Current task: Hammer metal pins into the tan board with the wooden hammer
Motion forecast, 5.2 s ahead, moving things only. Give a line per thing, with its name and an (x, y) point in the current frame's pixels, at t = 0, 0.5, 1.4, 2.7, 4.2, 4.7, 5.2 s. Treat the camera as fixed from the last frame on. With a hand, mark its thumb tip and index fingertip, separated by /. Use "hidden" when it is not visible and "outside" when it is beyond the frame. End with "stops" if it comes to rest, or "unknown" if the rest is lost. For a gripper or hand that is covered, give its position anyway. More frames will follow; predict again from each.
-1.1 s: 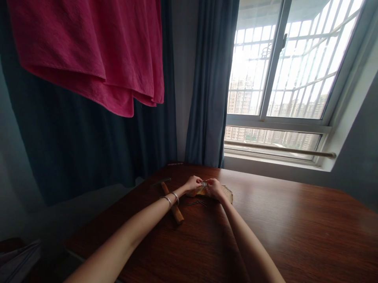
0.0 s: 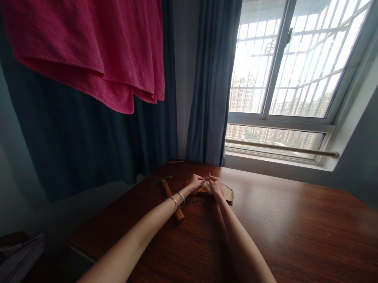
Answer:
left hand: (207, 180)/(206, 182) (200, 186)/(199, 187) (193, 203)/(193, 204) (190, 184)/(191, 182) (206, 177)/(207, 179) (213, 175)/(210, 178) unknown
right hand: (207, 177)/(207, 179) (206, 184)/(207, 188) unknown

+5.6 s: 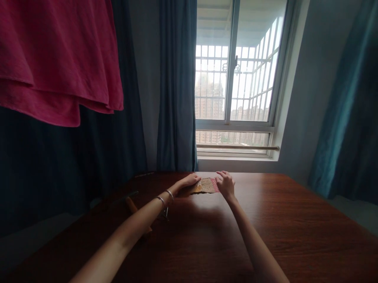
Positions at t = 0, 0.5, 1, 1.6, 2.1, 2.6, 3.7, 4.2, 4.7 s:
tan cardboard piece with red stripes: (206, 186) (224, 207) (225, 211) (224, 209) (225, 209) stops
small metal pin: hidden hidden hidden hidden hidden (162, 208) (213, 199) stops
left hand: (202, 178)/(197, 184) (223, 196)/(221, 202) (220, 198)/(220, 201) (209, 189)/(213, 187) (158, 207)/(160, 208) (158, 209)/(161, 208) (214, 197)/(213, 198) (214, 200)/(215, 200) (210, 199)/(212, 206)
right hand: (218, 178)/(217, 173) (227, 195)/(225, 197) (228, 199)/(228, 200) (231, 195)/(231, 196) (235, 193)/(234, 195) (234, 195)/(233, 197) (229, 200)/(227, 197) (229, 201)/(227, 199) (179, 211)/(177, 207)

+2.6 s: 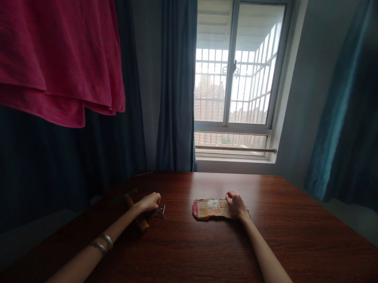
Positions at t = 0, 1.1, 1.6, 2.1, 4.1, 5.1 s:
wooden-handled hammer: (136, 212) (136, 212) (136, 212) (136, 212) (211, 192) (222, 214)
small metal pin: (159, 206) (208, 198) stops
left hand: (155, 207)/(158, 206) (209, 197)/(208, 198) (209, 200)/(210, 200) (205, 199)/(207, 205) (209, 202)/(210, 202) (208, 202)/(211, 203)
right hand: (228, 195)/(227, 198) (223, 200)/(222, 198) (223, 201)/(222, 199) (174, 209)/(172, 205) (210, 206)/(214, 215) (233, 230)/(230, 245)

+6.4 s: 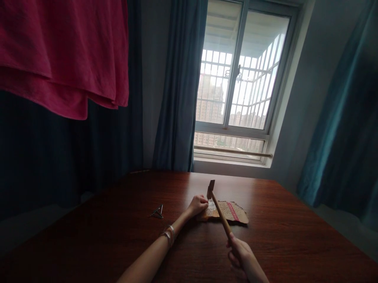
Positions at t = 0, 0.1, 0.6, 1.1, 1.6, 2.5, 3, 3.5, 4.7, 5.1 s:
wooden-handled hammer: (222, 218) (223, 216) (222, 214) (222, 218) (223, 215) (222, 217) (225, 217) (254, 223) (263, 230) (266, 236)
left hand: (207, 204)/(207, 209) (207, 204)/(207, 208) (207, 204)/(208, 208) (207, 204)/(208, 207) (207, 204)/(209, 207) (208, 204)/(209, 208) (207, 204)/(209, 206) (208, 207)/(208, 201) (208, 222)/(208, 196) (208, 221)/(207, 196)
right hand: (233, 232)/(228, 246) (233, 230)/(228, 245) (232, 230)/(227, 245) (231, 233)/(227, 247) (233, 233)/(228, 248) (231, 233)/(228, 247) (232, 234)/(230, 247) (255, 237)/(258, 243) (268, 248)/(270, 251) (247, 222)/(248, 215)

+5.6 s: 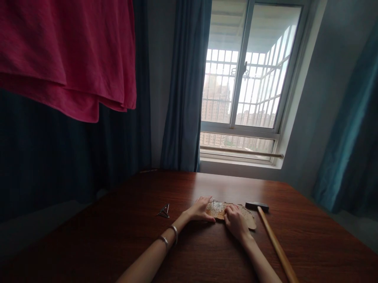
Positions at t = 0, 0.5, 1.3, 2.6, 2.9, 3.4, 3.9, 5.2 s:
small metal pin: hidden hidden (164, 207) (218, 210) (220, 208) (216, 201) stops
left hand: (214, 225)/(213, 197) (172, 201)/(172, 201) (163, 208)/(163, 206) (219, 211)/(218, 213) (212, 205)/(213, 206) (208, 200)/(213, 192) (207, 201)/(212, 194) (216, 202)/(215, 202)
right hand: (228, 214)/(225, 215) (229, 215)/(226, 215) (229, 215)/(226, 215) (220, 210)/(217, 209) (222, 207)/(219, 205) (217, 198)/(214, 196) (217, 201)/(214, 199) (218, 204)/(215, 203)

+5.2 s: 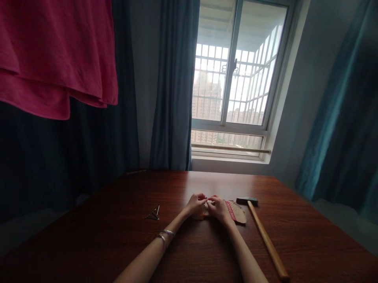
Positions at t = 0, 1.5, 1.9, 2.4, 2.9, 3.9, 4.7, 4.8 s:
wooden-handled hammer: (264, 235) (225, 211) (223, 214) (220, 213) (219, 214) (220, 212) (221, 211) (220, 214)
right hand: (210, 201)/(207, 201) (231, 223)/(231, 231) (228, 224)/(227, 217) stops

